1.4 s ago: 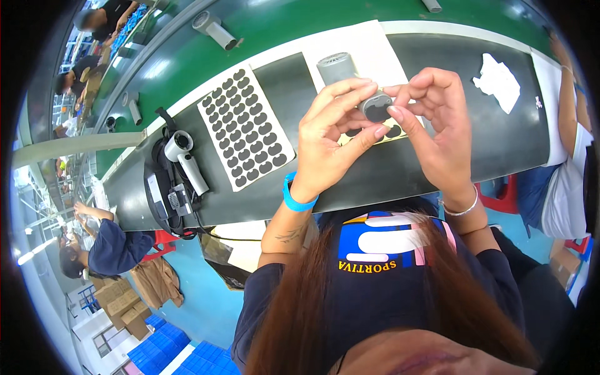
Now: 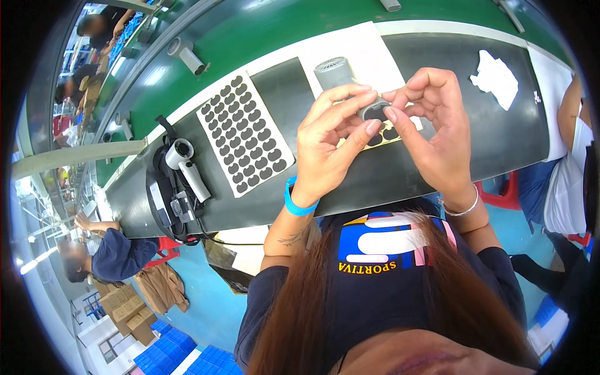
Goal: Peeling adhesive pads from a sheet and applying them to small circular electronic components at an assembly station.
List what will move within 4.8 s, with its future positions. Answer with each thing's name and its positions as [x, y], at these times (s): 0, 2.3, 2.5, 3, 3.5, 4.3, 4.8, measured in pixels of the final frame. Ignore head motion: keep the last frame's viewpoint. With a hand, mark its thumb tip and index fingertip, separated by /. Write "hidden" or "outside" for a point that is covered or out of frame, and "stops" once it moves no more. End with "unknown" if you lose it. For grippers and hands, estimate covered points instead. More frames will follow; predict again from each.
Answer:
gray handheld fan: [349, 88] outside stops
gray handheld fan: [390, 4] [390, 4] [390, 4] [390, 4] [390, 4] [245, 11] [330, 104]
black oval adhesive pad: hidden [362, 128] [362, 128] [362, 128] [367, 142] [349, 107] [327, 71]
left hand: [375, 127]/[373, 93] outside unknown
right hand: [391, 111]/[409, 82] [398, 26]/[377, 3] [367, 75]/[352, 58] [376, 129]/[375, 119] [381, 138]/[382, 134] [271, 38]/[244, 47] [368, 126]/[342, 86]

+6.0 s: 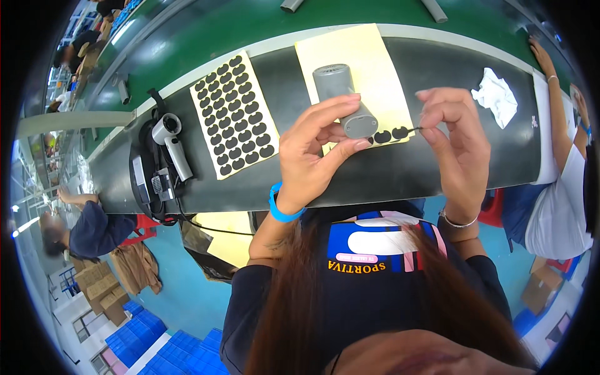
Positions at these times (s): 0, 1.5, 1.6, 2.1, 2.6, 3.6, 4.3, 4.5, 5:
gray handheld fan: [343, 97] [349, 97] [349, 97] [349, 97] [348, 98] [273, 1] [177, 43] stops
gray handheld fan: [434, 9] [434, 9] [434, 9] [434, 9] [434, 9] [434, 9] [434, 9] [434, 9] outside
black oval adhesive pad: [416, 129] [383, 127] [383, 126] [383, 127] [385, 130] [268, 17] [251, 25] stops
black oval adhesive pad: [339, 132] [339, 132] [339, 132] [339, 132] [339, 132] [339, 132] [339, 132] [343, 129] [373, 113]
left hand: [359, 142]/[352, 103] [372, 144]/[373, 103] [372, 143]/[373, 102] [372, 142]/[374, 105] [375, 143]/[376, 111] [283, 23]/[278, 11] [335, 103]/[336, 75] [335, 94]/[333, 66] outside
right hand: [422, 125]/[424, 108] [400, 129]/[423, 100] [400, 129]/[423, 100] [397, 128]/[422, 98] [401, 131]/[424, 97] [379, 85]/[377, 59] [349, 140]/[350, 133] [354, 135]/[356, 133] [373, 122]/[377, 120]

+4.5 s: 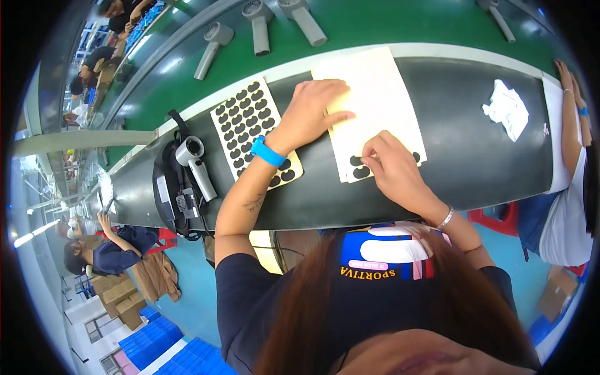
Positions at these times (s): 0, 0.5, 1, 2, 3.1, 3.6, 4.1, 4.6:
gray handheld fan: [302, 19] [276, 14] [359, 111] [376, 112] [379, 115] [371, 114] [324, 64] [290, 13]
black oval adhesive pad: [357, 160] [381, 144] [413, 161] [400, 143] [403, 148] [379, 141] [343, 101] [291, 36]
left hand: [350, 118]/[347, 90] [280, 19]/[264, 11] [375, 144]/[358, 111] [393, 154]/[394, 121] [390, 152]/[394, 125] [378, 143]/[376, 118] [326, 114]/[322, 99] [381, 154]/[367, 104]
right hand: [370, 159]/[371, 157] [387, 147]/[390, 144] [420, 154]/[436, 127] [413, 142]/[434, 117] [417, 144]/[437, 117] [412, 120]/[414, 87] [362, 74]/[330, 58] [363, 31]/[344, 20]

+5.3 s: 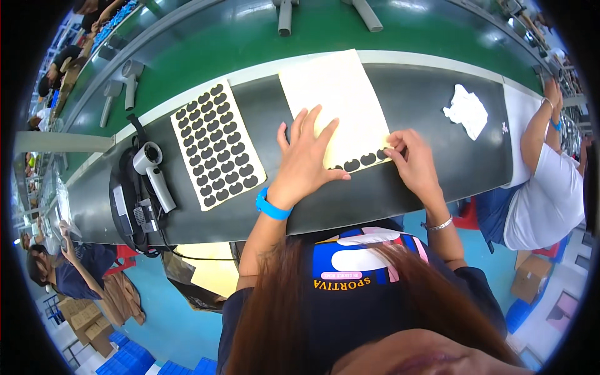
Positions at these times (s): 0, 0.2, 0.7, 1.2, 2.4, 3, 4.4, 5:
gray handheld fan: [366, 14] [366, 14] [340, 3] [337, 80] [327, 117] [334, 124] [344, 130] [345, 128]
black oval adhesive pad: [383, 154] [385, 155] [359, 113] [314, 51] [546, 195] [377, 156] [372, 161] [372, 161]
left hand: [344, 178]/[335, 122] [343, 177]/[334, 121] [345, 166]/[336, 121] [336, 134]/[318, 90] [325, 141]/[317, 111] [348, 155]/[349, 124] [364, 173]/[368, 138] [364, 172]/[368, 139]
right hand: [389, 149]/[392, 146] [397, 151]/[400, 149] [364, 14]/outside [359, 102]/[327, 56] [461, 267]/[518, 164] [392, 157]/[401, 132] [388, 158]/[406, 120] [387, 159]/[405, 122]

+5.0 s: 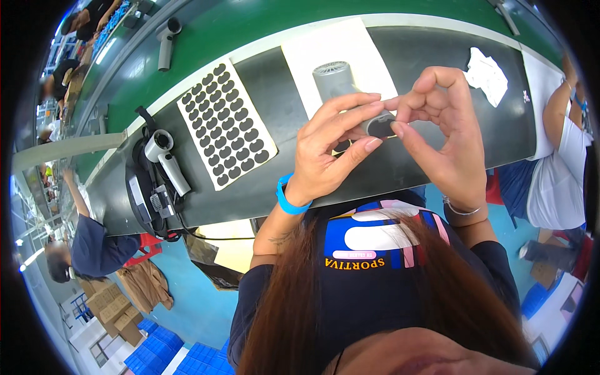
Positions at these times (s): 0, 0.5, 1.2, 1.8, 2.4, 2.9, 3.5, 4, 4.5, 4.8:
gray handheld fan: [347, 93] [347, 94] [350, 96] [334, 92] [324, 89] [318, 70] outside stops
black oval adhesive pad: [382, 128] [382, 128] [387, 131] [349, 118] [334, 118] [334, 105] [272, 2] stops
black oval adhesive pad: [377, 132] [377, 132] [377, 132] [377, 132] [377, 132] [377, 132] [377, 132] [394, 129] [393, 130] [387, 131]
left hand: [376, 141]/[378, 105] [377, 139]/[380, 107] [380, 142]/[384, 112] [344, 127]/[345, 97] [324, 101]/[329, 97] [303, 107]/[307, 80] [347, 138]/[328, 96] [374, 150]/[369, 103] [376, 145]/[368, 101] unknown
right hand: [400, 125]/[417, 84] [403, 127]/[417, 84] [409, 126]/[416, 83] [360, 122]/[338, 88] [348, 113]/[327, 92] [352, 82]/[319, 65] [372, 16]/outside [388, 133]/[390, 125] [388, 130]/[390, 123] [386, 128]/[388, 122]

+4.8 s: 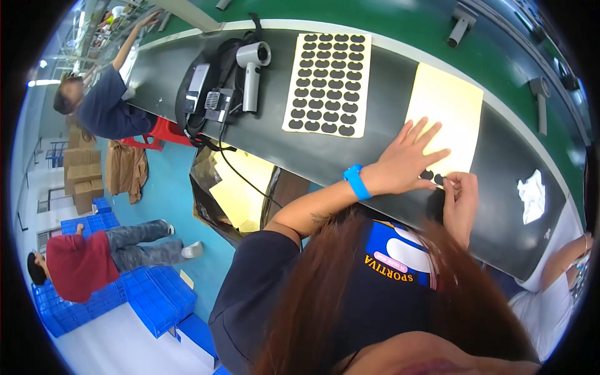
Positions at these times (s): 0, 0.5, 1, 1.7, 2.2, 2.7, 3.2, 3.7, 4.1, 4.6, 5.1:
gray handheld fan: [541, 103] [541, 103] [541, 103] [522, 120] [504, 146] [504, 140] [500, 128] [487, 132] [480, 137] [480, 142] [487, 141]
gray handheld fan: [252, 72] [252, 72] [252, 72] [252, 72] [252, 72] [252, 72] [252, 72] [252, 72] [252, 72] [252, 72] [247, 52]
black oval adhesive pad: [450, 184] [463, 184] [555, 116] [561, 145] [550, 161] [556, 137] [551, 113] [536, 122] [520, 131] [529, 127] [540, 129]
right hand: [448, 181]/[452, 178] [468, 189]/[468, 189] [541, 123]/[552, 120] [518, 161]/[539, 155] [495, 179]/[529, 174] [497, 160]/[536, 155] [481, 133]/[531, 132] [444, 139]/[507, 136] [439, 178]/[501, 155] [494, 158]/[531, 146] [510, 151]/[538, 143]

